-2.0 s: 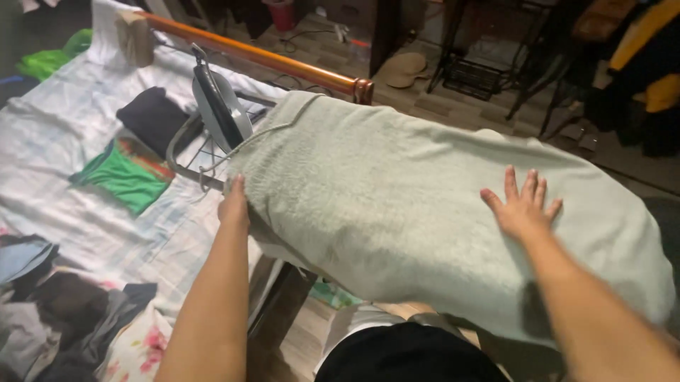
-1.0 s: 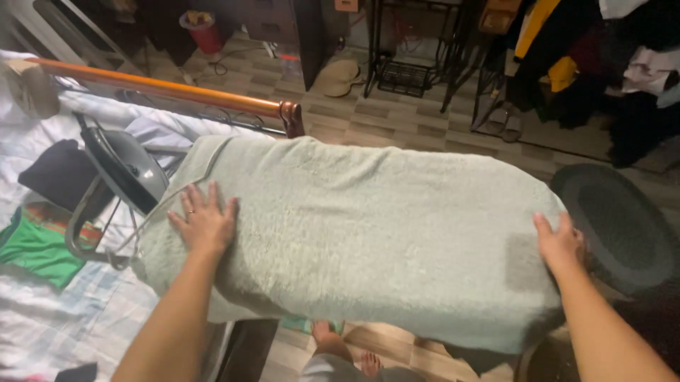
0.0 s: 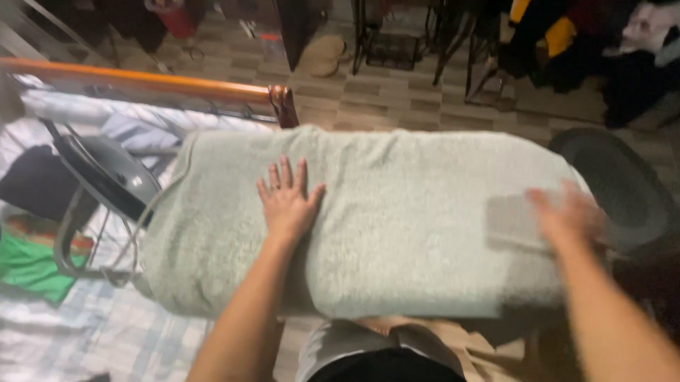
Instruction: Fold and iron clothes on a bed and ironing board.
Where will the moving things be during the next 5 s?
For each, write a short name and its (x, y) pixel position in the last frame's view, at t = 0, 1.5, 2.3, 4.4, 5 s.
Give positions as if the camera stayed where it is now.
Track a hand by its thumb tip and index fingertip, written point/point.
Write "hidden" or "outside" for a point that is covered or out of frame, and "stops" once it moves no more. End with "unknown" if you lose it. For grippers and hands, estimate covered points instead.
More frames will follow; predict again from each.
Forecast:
white T-shirt with green logo: hidden hidden hidden outside (323, 203)
left hand: (322, 187)/(298, 159) (317, 225)/(298, 196) outside outside (175, 217)/(195, 206)
right hand: (526, 195)/(560, 185) (429, 231)/(451, 203) outside unknown

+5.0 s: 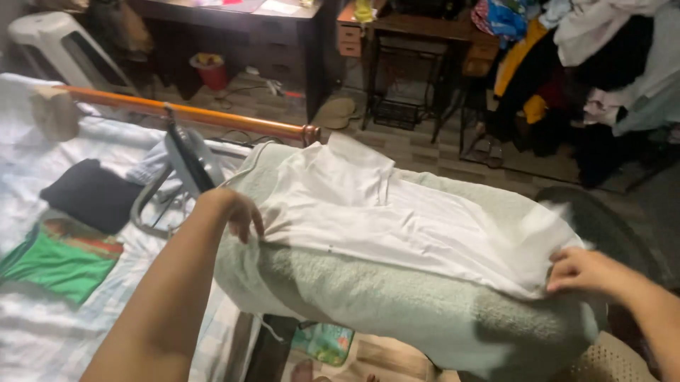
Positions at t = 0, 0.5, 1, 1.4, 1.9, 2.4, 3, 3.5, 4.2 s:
white T-shirt with green logo: (398, 221) (427, 241) (509, 145) (430, 71) (435, 216) (441, 219) (438, 165) (419, 190) (420, 250)
left hand: (248, 235)/(262, 228) (369, 194)/(369, 184) (397, 197)/(396, 185) outside (530, 273)/(542, 221) (385, 218)/(391, 208) (266, 87)/(266, 85) (221, 178)/(238, 172) (295, 169)/(281, 168)
right hand: (551, 272)/(552, 270) (415, 235)/(424, 207) (555, 59)/(536, 91) (550, 17)/(524, 9) (546, 158)/(547, 153) (484, 305)/(469, 273) (586, 184)/(584, 173) (629, 290)/(611, 280) (539, 228)/(565, 233)

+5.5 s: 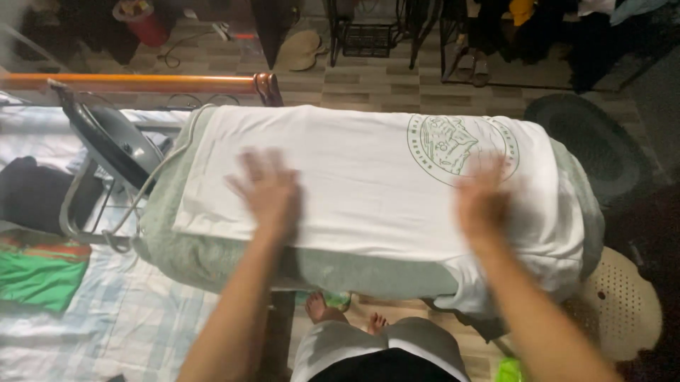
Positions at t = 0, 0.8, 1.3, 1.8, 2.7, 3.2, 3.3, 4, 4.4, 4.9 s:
white T-shirt with green logo: (377, 186) (367, 197) (402, 149) (367, 226) (367, 199) (366, 192) (366, 188) (374, 188) (370, 200) (373, 201)
left hand: (293, 174)/(273, 152) (189, 255)/(196, 233) (101, 141)/(117, 127) (111, 305)/(132, 293) (187, 184)/(176, 179) (169, 211)/(169, 193) (168, 209)/(166, 188) (440, 213)/(439, 220) (470, 203)/(448, 193) (443, 223)/(420, 190)
right hand: (459, 182)/(474, 160) (557, 304)/(515, 271) (675, 178)/(637, 176) unknown

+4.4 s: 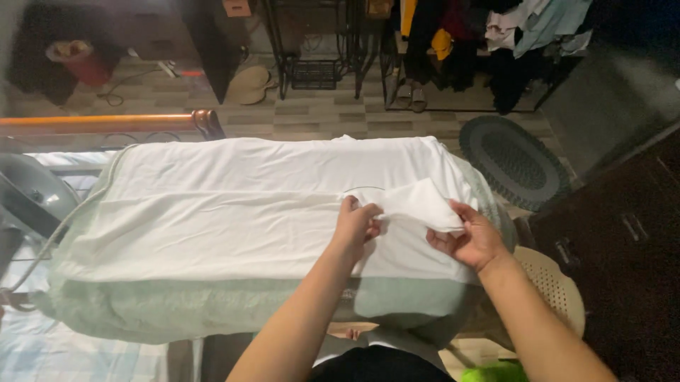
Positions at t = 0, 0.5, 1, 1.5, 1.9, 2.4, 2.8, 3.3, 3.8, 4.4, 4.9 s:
white T-shirt with green logo: (292, 212) (290, 212) (290, 214) (301, 216) (303, 215) (297, 228) (290, 216) (297, 206) (282, 199) (285, 207) (295, 205)
left hand: (379, 208)/(364, 201) (352, 227)/(331, 199) (200, 209)/(179, 188) (168, 148)/(152, 140) (180, 135)/(178, 130) (102, 170)/(111, 167) (111, 156)/(109, 146) (123, 209)/(112, 200) (87, 224)/(96, 225) (108, 228)/(71, 196) (128, 191)/(136, 185)
right hand: (449, 204)/(440, 202) (413, 223)/(426, 202) (364, 215)/(374, 187) (382, 139)/(399, 148) (404, 136)/(421, 130) (494, 197)/(488, 182) (432, 150)/(434, 142) (421, 214)/(445, 198) (435, 236)/(445, 238) (423, 247)/(455, 217) (382, 206)/(392, 190)

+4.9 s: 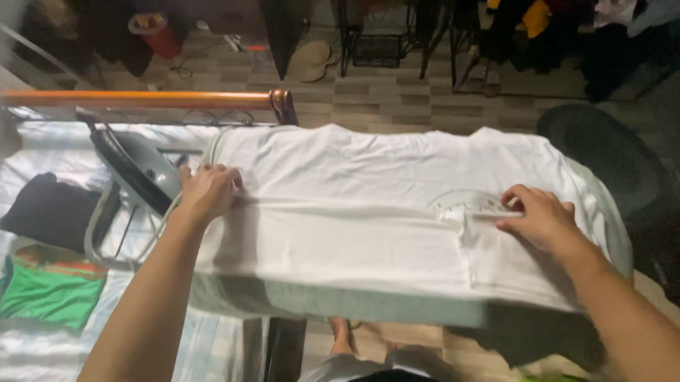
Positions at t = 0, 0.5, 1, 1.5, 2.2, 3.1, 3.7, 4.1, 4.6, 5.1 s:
white T-shirt with green logo: (393, 212) (388, 221) (397, 208) (392, 225) (382, 209) (389, 223) (392, 221) (395, 225) (357, 208) (377, 215)
left hand: (231, 190)/(237, 184) (266, 133)/(254, 141) (247, 112)/(238, 109) (210, 206)/(215, 196) (434, 209)/(426, 197) (486, 215)/(480, 188) (234, 202)/(213, 182) (226, 215)/(208, 216) (135, 136)/(164, 131) (347, 143)/(358, 143)
right hand: (496, 220)/(506, 202) (484, 133)/(510, 143) (562, 112)/(576, 105) (581, 227)/(574, 227) (539, 246)/(562, 216) (506, 206)/(510, 188) (474, 220)/(491, 192) (384, 217)/(407, 192) (357, 213)/(385, 193) (458, 168)/(423, 167)

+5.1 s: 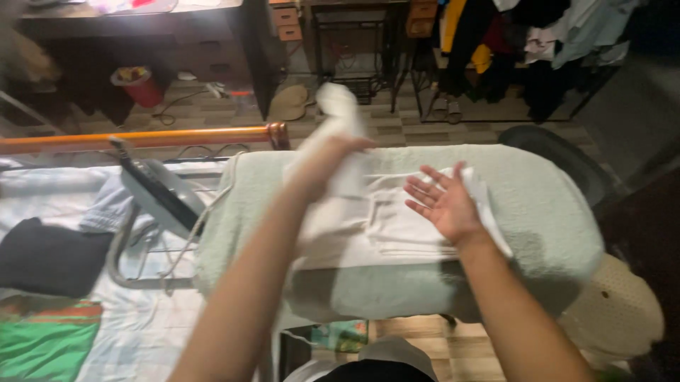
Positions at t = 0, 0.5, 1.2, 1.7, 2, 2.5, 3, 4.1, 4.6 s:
white T-shirt with green logo: (388, 212) (413, 212) (402, 216) (404, 194) (408, 150) (394, 190) (388, 192) (104, 334) (92, 326)
left hand: (362, 146)/(369, 147) (425, 204)/(414, 180) (357, 204)/(349, 183) (338, 171)/(336, 149) (316, 174)/(320, 166) (327, 230)/(326, 222) (323, 189)/(299, 182) outside (133, 381)/(126, 379)
right hand: (456, 165)/(422, 169) (486, 202)/(481, 187) (435, 200)/(446, 175) (467, 176)/(464, 166) (492, 176)/(486, 159) (456, 222)/(475, 219) (444, 199)/(453, 199) (63, 280)/(31, 261) (2, 300)/outside

